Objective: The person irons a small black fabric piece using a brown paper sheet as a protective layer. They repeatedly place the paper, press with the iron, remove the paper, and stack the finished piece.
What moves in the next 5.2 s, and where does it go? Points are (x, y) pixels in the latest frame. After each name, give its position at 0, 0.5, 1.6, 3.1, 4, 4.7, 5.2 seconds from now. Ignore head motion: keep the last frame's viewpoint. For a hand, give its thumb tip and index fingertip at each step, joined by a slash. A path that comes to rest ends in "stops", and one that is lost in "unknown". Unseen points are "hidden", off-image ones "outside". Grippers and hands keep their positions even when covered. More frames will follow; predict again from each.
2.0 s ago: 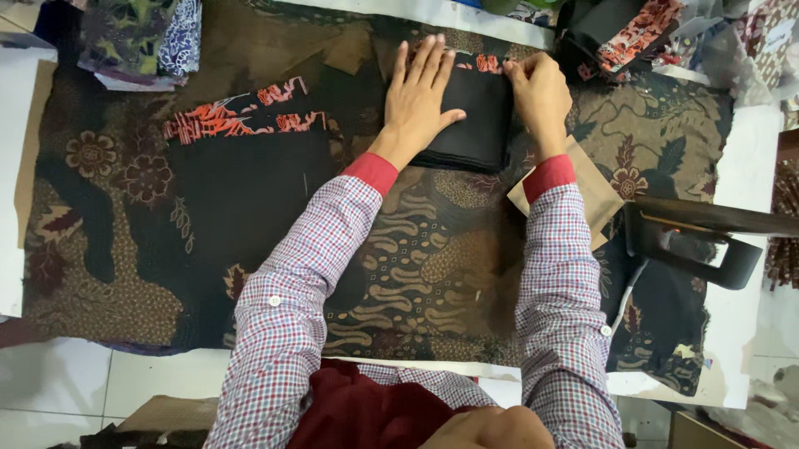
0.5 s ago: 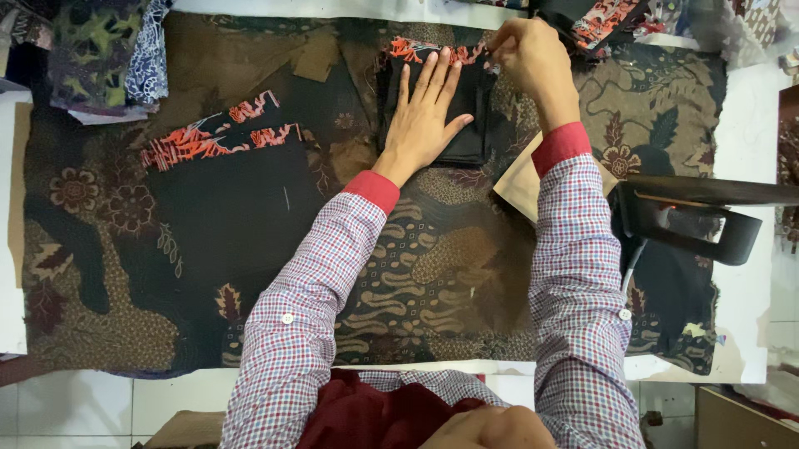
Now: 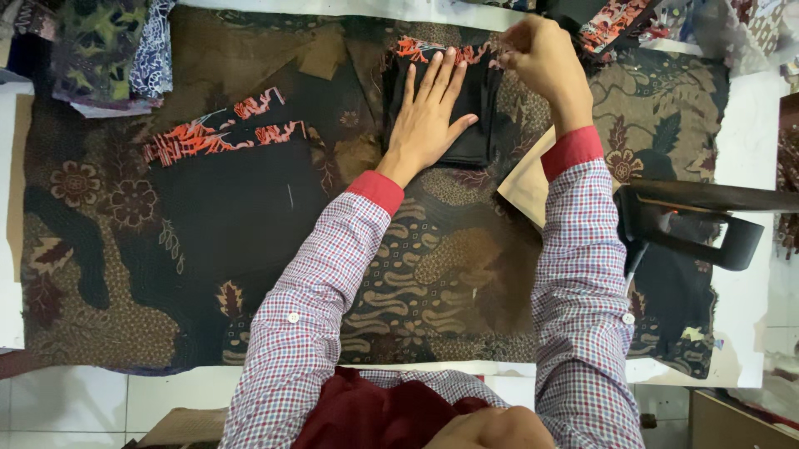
left hand: (474, 118)/(461, 60) (476, 120)/(473, 63) (474, 122)/(472, 66) (475, 127)/(480, 76) (477, 127)/(480, 72) (478, 129)/(486, 79) (479, 136)/(486, 87)
right hand: (504, 58)/(508, 38) (504, 44)/(495, 41) (498, 51)/(506, 28) (490, 45)/(496, 21) (502, 54)/(506, 41) (500, 44)/(506, 30) (509, 37)/(508, 24)

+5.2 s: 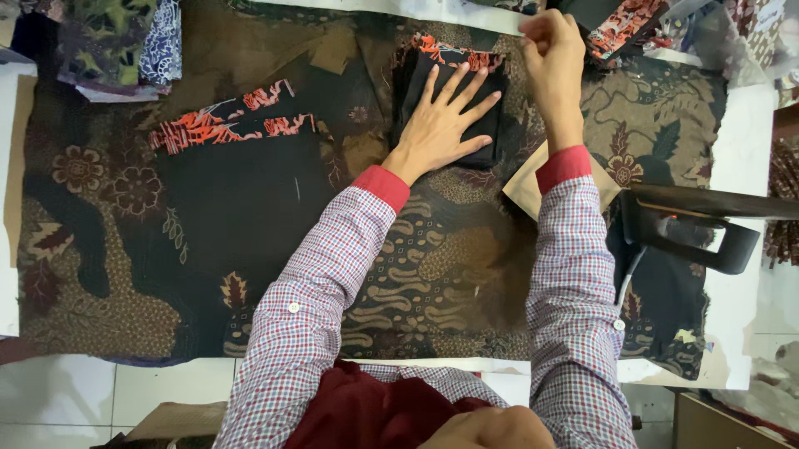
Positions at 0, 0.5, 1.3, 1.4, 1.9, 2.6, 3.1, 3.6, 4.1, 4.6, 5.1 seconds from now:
clothes iron with black handle: (690, 224) (690, 224) (690, 224) (690, 224) (690, 224) (685, 227) (510, 274) (520, 294) (698, 219) (680, 212) (680, 212)
small black fabric piece with orange patterned edge: (247, 196) (247, 196) (247, 196) (247, 196) (255, 197) (454, 330) (427, 264) (427, 259) (436, 256) (438, 256) (423, 252)
left hand: (491, 139)/(500, 91) (464, 102)/(473, 89) (368, 103)/(367, 90) (315, 120)/(315, 112) (269, 127)/(268, 126) (473, 262)/(467, 248) (432, 201)/(424, 195) (429, 197)/(421, 193) (430, 196)/(421, 191) (433, 199)/(427, 193) (424, 198)/(418, 190)
right hand: (525, 43)/(526, 30) (498, 84)/(494, 59) (495, 182)/(510, 139) (514, 224)/(529, 183) (593, 266)/(611, 251) (698, 232)/(738, 220) (510, 268)/(547, 264) (519, 287)/(541, 278) (721, 226)/(738, 216) (681, 234)/(702, 225) (628, 275)/(663, 277)

